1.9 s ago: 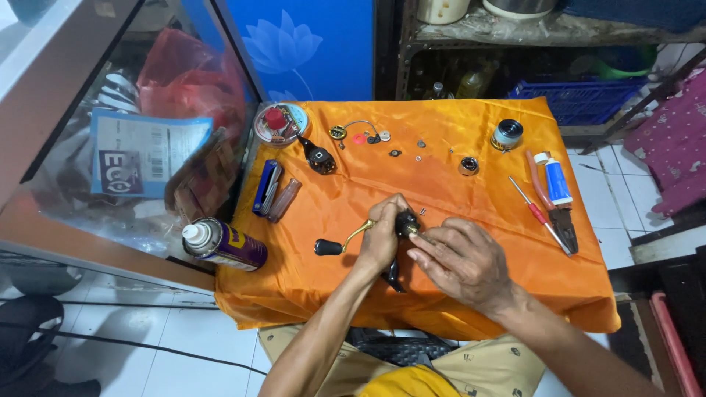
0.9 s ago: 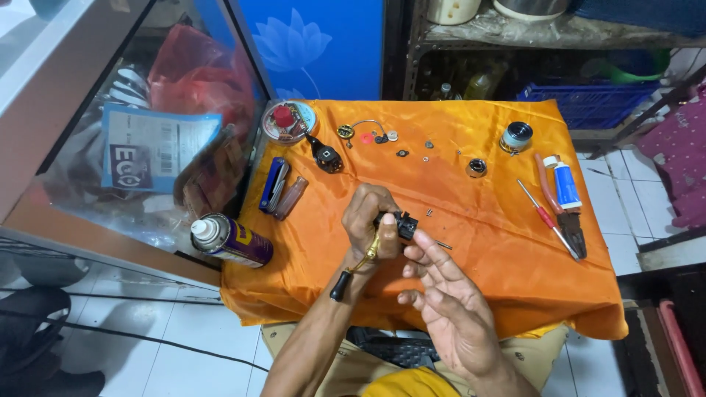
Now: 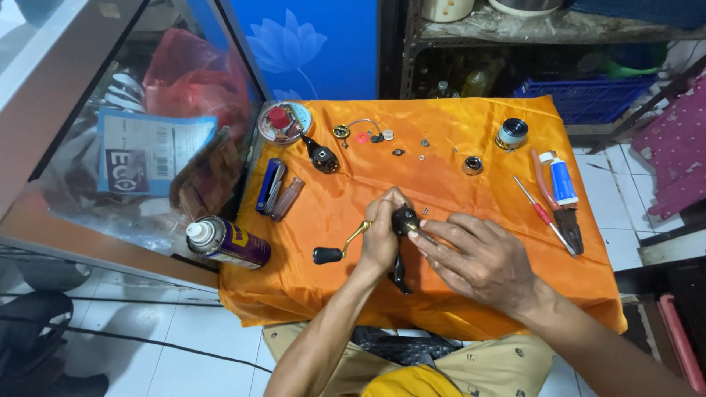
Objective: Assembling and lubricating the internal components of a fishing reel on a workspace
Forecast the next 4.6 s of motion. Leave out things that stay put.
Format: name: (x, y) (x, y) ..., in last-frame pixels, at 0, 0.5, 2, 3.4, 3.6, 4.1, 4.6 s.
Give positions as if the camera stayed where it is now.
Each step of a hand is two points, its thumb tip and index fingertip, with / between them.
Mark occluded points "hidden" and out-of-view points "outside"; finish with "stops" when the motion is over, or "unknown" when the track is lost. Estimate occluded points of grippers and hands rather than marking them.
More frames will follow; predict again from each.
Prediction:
black fishing reel body with gold crank handle: (403, 223) (407, 231) (401, 217) (409, 228) (412, 233) (409, 238) (403, 222)
left hand: (398, 200)/(407, 216) (418, 208)/(422, 222) (385, 199)/(394, 212) (415, 203)/(424, 221) (416, 208)/(420, 221) (419, 216)/(422, 227) (397, 198)/(414, 216)
right hand: (432, 253)/(415, 240) (443, 253)/(428, 237) (409, 265)/(409, 231) (444, 251)/(429, 238) (442, 243)/(434, 238) (429, 251)/(427, 246) (422, 245)/(413, 235)

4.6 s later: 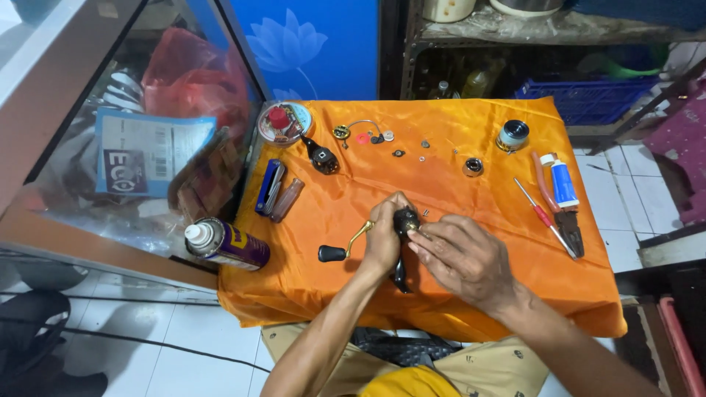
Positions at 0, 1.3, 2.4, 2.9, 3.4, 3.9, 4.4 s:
black fishing reel body with gold crank handle: (404, 224) (401, 227) (400, 241) (401, 245) (404, 239) (391, 233) (388, 224)
small crumpled white tissue: hidden hidden hidden hidden hidden (413, 230) (435, 222)
left hand: (398, 200)/(414, 218) (394, 207)/(401, 219) (413, 222)/(415, 233) (414, 227)/(416, 237) (416, 217)/(418, 227) (397, 202)/(404, 221) (386, 204)/(399, 218)
right hand: (423, 249)/(414, 238) (424, 261)/(410, 246) (419, 251)/(420, 245) (421, 253)/(421, 247) (422, 250)/(421, 248) (413, 240)/(408, 210) (437, 230)/(438, 215)

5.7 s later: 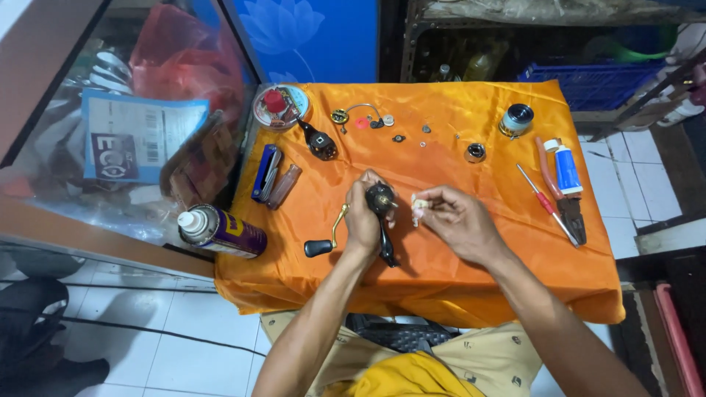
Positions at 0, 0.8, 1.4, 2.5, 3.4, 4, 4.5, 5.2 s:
black fishing reel body with gold crank handle: (381, 202) (385, 204) (395, 212) (402, 214) (404, 212) (401, 210) (397, 208) (404, 207)
small crumpled white tissue: (419, 207) (418, 229) (412, 222) (416, 221) (415, 223) (413, 214) (412, 220) (420, 220)
left hand: (372, 178)/(388, 192) (378, 181)/(391, 196) (377, 198)/(390, 202) (388, 198)/(395, 206) (389, 199)/(396, 205) (387, 194)/(392, 201) (382, 191)/(389, 199) (388, 193)/(396, 199)
right hand: (420, 217)/(415, 195) (418, 241)/(413, 220) (414, 226)/(409, 211) (417, 243)/(414, 246) (414, 232)/(420, 222) (419, 224)/(417, 214) (418, 209)/(409, 217) (423, 202)/(409, 236)

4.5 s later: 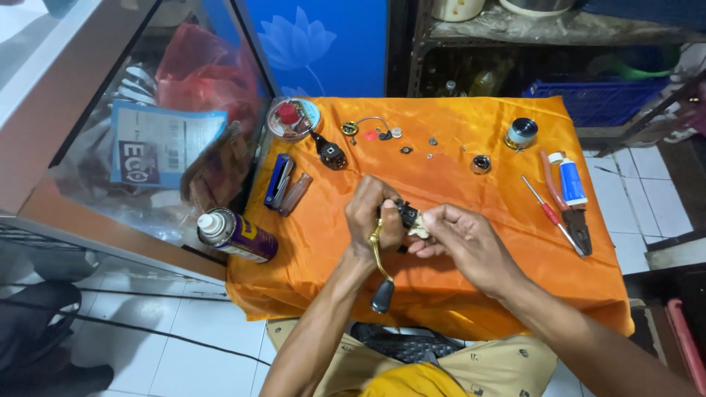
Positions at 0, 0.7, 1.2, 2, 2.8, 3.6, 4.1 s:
small crumpled white tissue: (419, 227) (426, 228) (422, 236) (408, 215) (427, 228) (426, 232) (417, 215)
left hand: (390, 199)/(397, 206) (397, 201)/(404, 207) (382, 194)/(390, 202) (388, 193)/(403, 204) (391, 192)/(402, 205) (392, 196)/(405, 207) (410, 197)/(416, 206)
right hand: (425, 217)/(416, 225) (430, 211)/(416, 243) (425, 224)/(413, 253) (415, 221)/(406, 208) (428, 237)/(425, 217) (434, 241)/(424, 228) (440, 227)/(429, 225)

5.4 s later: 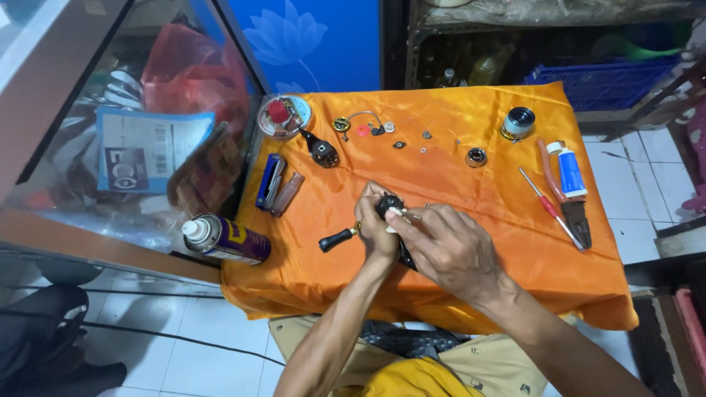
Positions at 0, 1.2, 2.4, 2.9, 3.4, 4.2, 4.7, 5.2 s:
black fishing reel body with gold crank handle: (388, 208) (392, 216) (396, 219) (391, 217) (390, 220) (395, 219) stops
small crumpled white tissue: (393, 219) (410, 219) (408, 219) (412, 239) (398, 226) (412, 224) (401, 238) (402, 236)
left hand: (374, 196)/(390, 201) (390, 196)/(403, 203) (389, 195)/(402, 207) (389, 196)/(400, 208) (388, 196)/(403, 208) (391, 197)/(407, 211) (391, 199)/(410, 210) (396, 198)/(419, 209)
right hand: (408, 233)/(394, 220) (417, 232)/(408, 219) (421, 227)/(410, 216) (415, 245)/(407, 234) (408, 232)/(397, 222) (417, 233)/(410, 217) (407, 244)/(398, 233) (416, 253)/(406, 236)

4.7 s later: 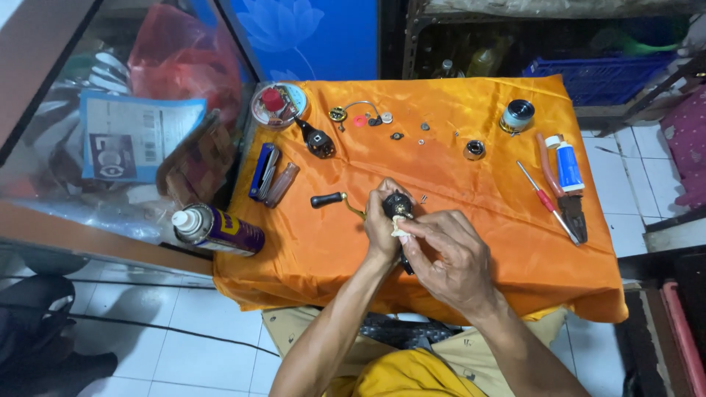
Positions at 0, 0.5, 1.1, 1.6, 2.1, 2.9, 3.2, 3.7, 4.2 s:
small crumpled white tissue: (399, 227) (401, 225) (404, 230) (405, 219) (412, 215) (412, 210) hidden hidden hidden
left hand: (389, 188)/(408, 200) (395, 187)/(418, 199) (385, 191)/(401, 201) (394, 189)/(412, 199) (385, 186)/(401, 198) (381, 191)/(394, 205) (380, 187)/(394, 203) (385, 180)/(392, 202) (393, 182)/(391, 209)
right hand: (406, 234)/(396, 223) (415, 243)/(405, 225) (410, 236)/(405, 227) (410, 227)/(402, 213) (422, 223)/(414, 211) (419, 223)/(416, 213) (402, 232)/(403, 224) (416, 212)/(419, 216) (405, 203)/(423, 210)

